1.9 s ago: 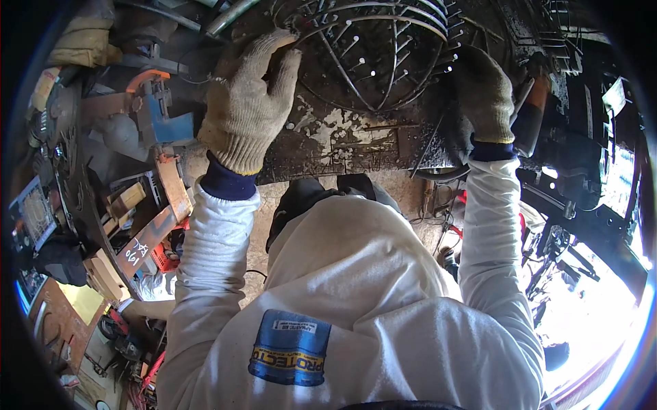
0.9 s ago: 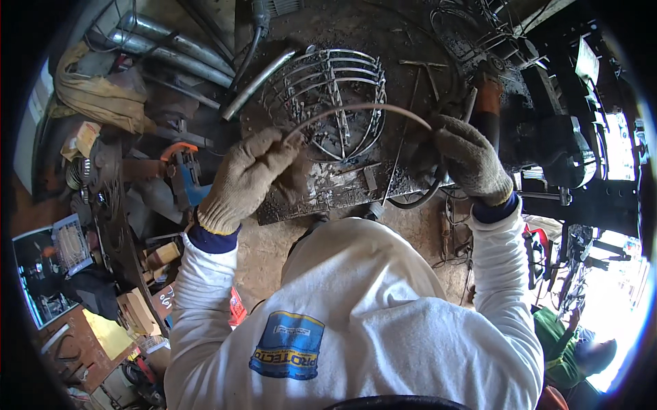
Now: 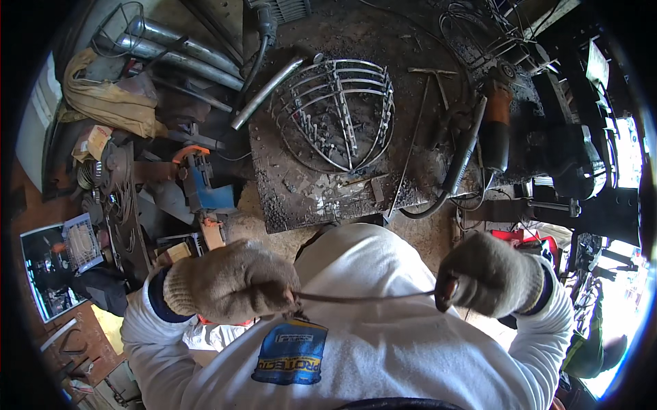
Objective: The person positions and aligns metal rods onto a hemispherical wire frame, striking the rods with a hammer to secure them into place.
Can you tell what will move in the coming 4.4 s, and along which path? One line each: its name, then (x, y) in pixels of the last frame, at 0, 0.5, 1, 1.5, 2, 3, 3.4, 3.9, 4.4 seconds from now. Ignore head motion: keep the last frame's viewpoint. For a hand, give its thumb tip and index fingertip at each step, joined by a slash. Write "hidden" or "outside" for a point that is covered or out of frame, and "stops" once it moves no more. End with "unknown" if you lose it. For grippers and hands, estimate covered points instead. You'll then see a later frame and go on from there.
curved metal rod: (364, 299) (362, 209) (344, 107) (351, 146) (348, 97) (334, 102) (334, 102) (336, 98) (325, 96)
left hand: (295, 307)/(285, 306) (289, 228)/(292, 239) (290, 142)/(287, 131) (287, 178)/(291, 177) (289, 130)/(286, 121) (275, 139)/(272, 127) (279, 145)/(274, 133) (272, 142)/(267, 131) (257, 132)/(252, 123)
right hand: (437, 298)/(440, 303) (445, 206)/(432, 204) (410, 112)/(400, 101) (459, 131)/(435, 121) (415, 113)/(409, 99) (400, 107)/(401, 99) (405, 107)/(406, 97) (477, 106)/(477, 88) (436, 102)/(429, 85)

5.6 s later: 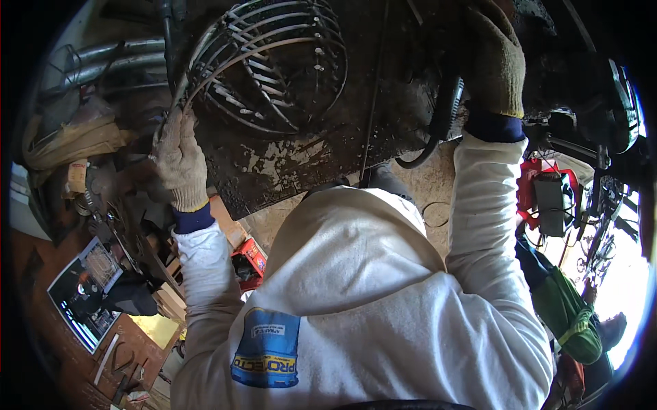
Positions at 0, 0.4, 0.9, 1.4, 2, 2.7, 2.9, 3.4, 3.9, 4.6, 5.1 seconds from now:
left hand: (188, 121)/(183, 111) (191, 117)/(185, 109) (212, 116)/(205, 110) (215, 116)/(208, 109) (198, 117)/(194, 107) (197, 117)/(191, 108) (203, 117)/(197, 107) (208, 124)/(207, 109) (210, 118)/(203, 109) (212, 118)/(205, 111) (215, 113)/(208, 106)
right hand: (475, 12)/outside (387, 20)/(375, 7) (346, 35)/(344, 26) (346, 34)/(348, 25) (393, 14)/outside (350, 40)/(347, 29) (345, 42)/(345, 32) (346, 38)/(347, 31) (347, 40)/(347, 30) (347, 39)/(347, 31) (349, 33)/(348, 25)

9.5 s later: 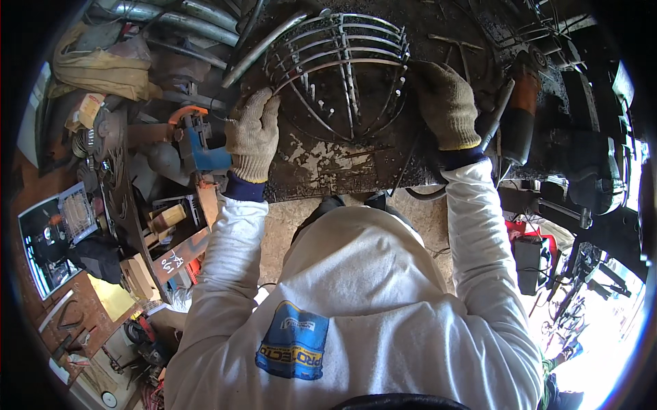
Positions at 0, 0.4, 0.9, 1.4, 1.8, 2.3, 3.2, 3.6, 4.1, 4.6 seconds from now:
curved metal rod: (339, 63) (338, 63) (340, 64) (339, 64) (344, 62) (342, 64) (342, 66) (343, 67) (346, 67) (352, 70)
right hand: (413, 73)/(412, 64) (414, 73)/(413, 64) (415, 73)/(413, 65) (414, 74)/(413, 65) (520, 74)/(515, 60) (467, 81)/(468, 66) (417, 76)/(416, 70) (419, 76)/(418, 69) (420, 77)/(421, 69) (426, 81)/(426, 73)

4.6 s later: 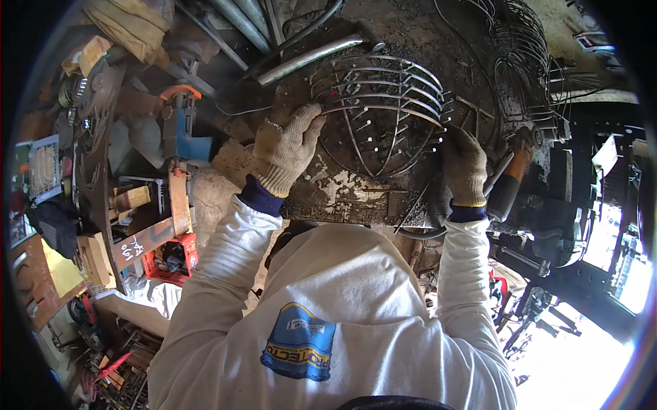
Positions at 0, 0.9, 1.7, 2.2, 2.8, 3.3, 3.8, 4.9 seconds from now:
curved metal rod: (383, 107) (394, 113) (351, 170) (354, 179) (369, 182) (357, 177) (357, 177) (366, 183)
metal-handled hammer: (316, 54) (316, 54) (316, 54) (316, 54) (316, 54) (316, 54) (331, 39) (439, 139)
left hand: (321, 118)/(319, 108) (320, 126)/(321, 115) (288, 170)/(289, 153) (294, 183)/(293, 172) (305, 180)/(303, 162) (281, 95)/(273, 73) (295, 61)/(279, 62) (327, 193)/(330, 164)
right hand: (443, 136)/(443, 128) (451, 139)/(452, 131) (402, 226)/(403, 216) (397, 218)/(400, 207) (441, 179)/(447, 172) (444, 176)/(446, 167) (439, 193)/(441, 180) (438, 151)/(434, 132)

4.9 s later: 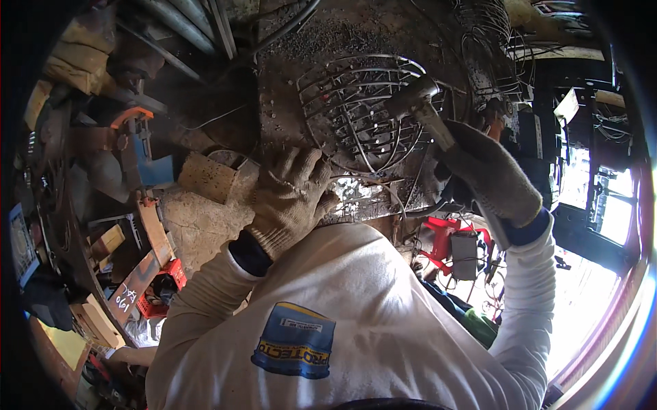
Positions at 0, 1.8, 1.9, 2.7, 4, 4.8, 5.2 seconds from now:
curved metal rod: (368, 180) (369, 178) (369, 178) (367, 179) (369, 178) (398, 153) (384, 91)
metal-handled hammer: (439, 133) (465, 95) (447, 105) (478, 82) (447, 80) (453, 96) (453, 96)
left hand: (331, 197)/(330, 168) (331, 195)/(325, 170) (332, 195)/(325, 170) (333, 195)/(326, 172) (313, 188)/(319, 170) (343, 157)/(349, 139) (319, 116)/(315, 100)
right hand: (447, 151)/(434, 127) (458, 123)/(446, 88) (455, 129)/(441, 94) (464, 121)/(450, 83) (433, 78)/(443, 60) (441, 165)/(443, 150) (432, 118)/(434, 107)

